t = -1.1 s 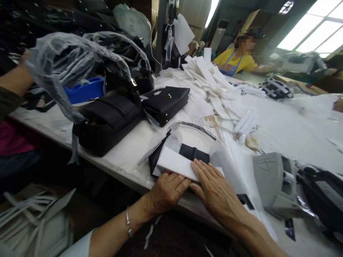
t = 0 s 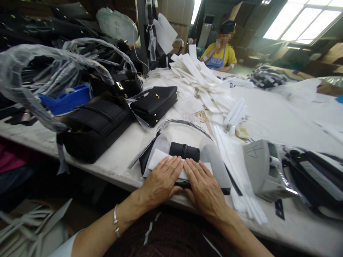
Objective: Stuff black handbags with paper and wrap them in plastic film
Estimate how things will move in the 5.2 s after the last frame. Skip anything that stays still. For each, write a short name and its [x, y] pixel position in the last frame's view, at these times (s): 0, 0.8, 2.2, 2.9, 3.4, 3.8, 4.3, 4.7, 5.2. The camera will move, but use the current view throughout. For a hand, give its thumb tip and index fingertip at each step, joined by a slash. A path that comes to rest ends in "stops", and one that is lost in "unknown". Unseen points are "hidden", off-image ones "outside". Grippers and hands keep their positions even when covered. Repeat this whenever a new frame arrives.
left hand: [184, 187]/[184, 164] [180, 178]/[184, 164] [177, 172]/[185, 161] [179, 175]/[183, 161] unknown
right hand: [188, 184]/[183, 164] [192, 180]/[183, 164] [191, 180]/[184, 163] [201, 117]/[200, 115] [194, 112]/[187, 108] [192, 108]/[191, 109] [201, 112]/[200, 110] [191, 162]/[186, 159] [194, 188]/[184, 182]

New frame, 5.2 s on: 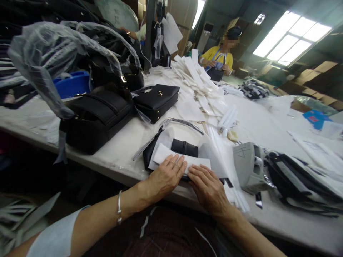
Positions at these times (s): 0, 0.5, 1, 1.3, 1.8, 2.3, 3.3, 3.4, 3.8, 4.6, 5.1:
white foam tube: hidden hidden hidden hidden [227, 114] [227, 114] [225, 113] [218, 108] [193, 234] [187, 180] [193, 182]
right hand: [194, 180]/[185, 175] [192, 178]/[187, 164] [190, 183]/[186, 166] [210, 141]/[208, 138] [213, 124]/[216, 123] [212, 128]/[215, 125] [223, 121]/[224, 120] [229, 121]/[230, 119] [243, 211]/[233, 200] [213, 183]/[215, 181] [234, 186]/[238, 181]

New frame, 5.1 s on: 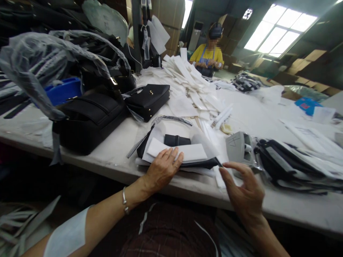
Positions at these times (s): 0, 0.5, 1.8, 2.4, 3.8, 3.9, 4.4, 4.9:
white rectangular foam pad: [177, 151] [175, 152] [176, 152] [175, 150] [170, 146] stops
left hand: [178, 165]/[183, 155] [178, 165]/[183, 155] [180, 165]/[184, 155] [179, 163]/[184, 153] [182, 158]/[184, 153] stops
right hand: [220, 170]/[224, 166] [194, 167]/[188, 156] [195, 168]/[188, 158] [190, 165]/[185, 153] [190, 161]/[184, 154] [188, 163]/[184, 154] [189, 164]/[183, 155] unknown

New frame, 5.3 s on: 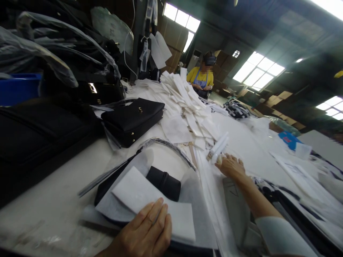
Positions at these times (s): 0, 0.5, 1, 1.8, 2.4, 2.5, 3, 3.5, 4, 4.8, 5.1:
black handbag with tissue-lined flap: [159, 195] [159, 194] [158, 197] [159, 199] [158, 195] [159, 194] [160, 193] [161, 192] stops
white rectangular foam pad: [154, 204] [154, 203] [154, 206] [154, 202] [151, 191] [151, 191] [153, 189] [156, 190] [157, 187] [160, 192] [160, 194]
white foam tube: [113, 223] [113, 223] [113, 223] [113, 223] [146, 217] [148, 215] [150, 214] [153, 214] [153, 212] [149, 219] [146, 218]
thin translucent wrapping strip: hidden hidden hidden hidden hidden hidden hidden hidden [188, 247] outside outside
left hand: [164, 236]/[171, 218] [166, 234]/[170, 219] [164, 236]/[172, 219] [165, 233]/[174, 218] [160, 220]/[170, 203] [160, 219]/[170, 202] [165, 217]/[174, 200] [167, 220]/[176, 203] [167, 219]/[176, 199] [173, 218]/[177, 204] [173, 218]/[177, 203]
right hand: [217, 163]/[221, 158] [219, 164]/[223, 166] [234, 172]/[238, 176] outside [216, 211]/[213, 203] [217, 213]/[214, 208] [187, 242]/[182, 235] outside/[177, 254] outside [198, 167]/[197, 170] [187, 161]/[191, 160]

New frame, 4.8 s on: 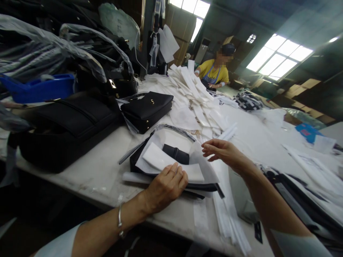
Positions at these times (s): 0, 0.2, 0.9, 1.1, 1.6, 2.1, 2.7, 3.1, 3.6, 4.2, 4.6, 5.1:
white rectangular foam pad: [171, 165] [172, 166] [172, 173] [172, 173] [173, 172] [173, 168] stops
thin translucent wrapping strip: [200, 216] [200, 216] [200, 216] [200, 216] [200, 216] [200, 216] [200, 216] [200, 216] [200, 215] [201, 216] [207, 213] [205, 200]
left hand: [183, 182]/[186, 174] [183, 183]/[186, 174] [181, 190]/[185, 182] [181, 190]/[185, 181] [181, 189]/[185, 180] [184, 185]/[187, 177] [184, 183]/[188, 176] [186, 183]/[192, 174] [186, 184]/[192, 175] [186, 185]/[192, 176] [185, 189]/[191, 180] [190, 191]/[192, 184]
right hand: [203, 146]/[203, 150] [195, 146]/[198, 146] [199, 144]/[200, 151] [202, 151]/[202, 154] [203, 153]/[201, 155] [218, 171]/[218, 179] [212, 220]/[217, 205] [195, 239]/[199, 220] [195, 239]/[191, 234] [193, 232]/[189, 230] [203, 194]/[199, 194] [205, 186]/[197, 182]

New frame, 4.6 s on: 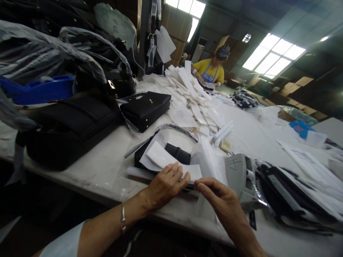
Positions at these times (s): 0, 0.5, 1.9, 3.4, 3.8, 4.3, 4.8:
thin translucent wrapping strip: [203, 200] [201, 189] [200, 183] [202, 179] [201, 175] [201, 172] [200, 171]
left hand: [183, 182]/[189, 174] [189, 184]/[189, 178] [189, 181]/[188, 178] [190, 177]/[190, 179] stops
right hand: [200, 184]/[197, 185] [201, 177]/[194, 175] [204, 177]/[202, 167] [198, 165]/[193, 166] [197, 161]/[196, 167] [195, 154]/[194, 158] [196, 151]/[194, 151]

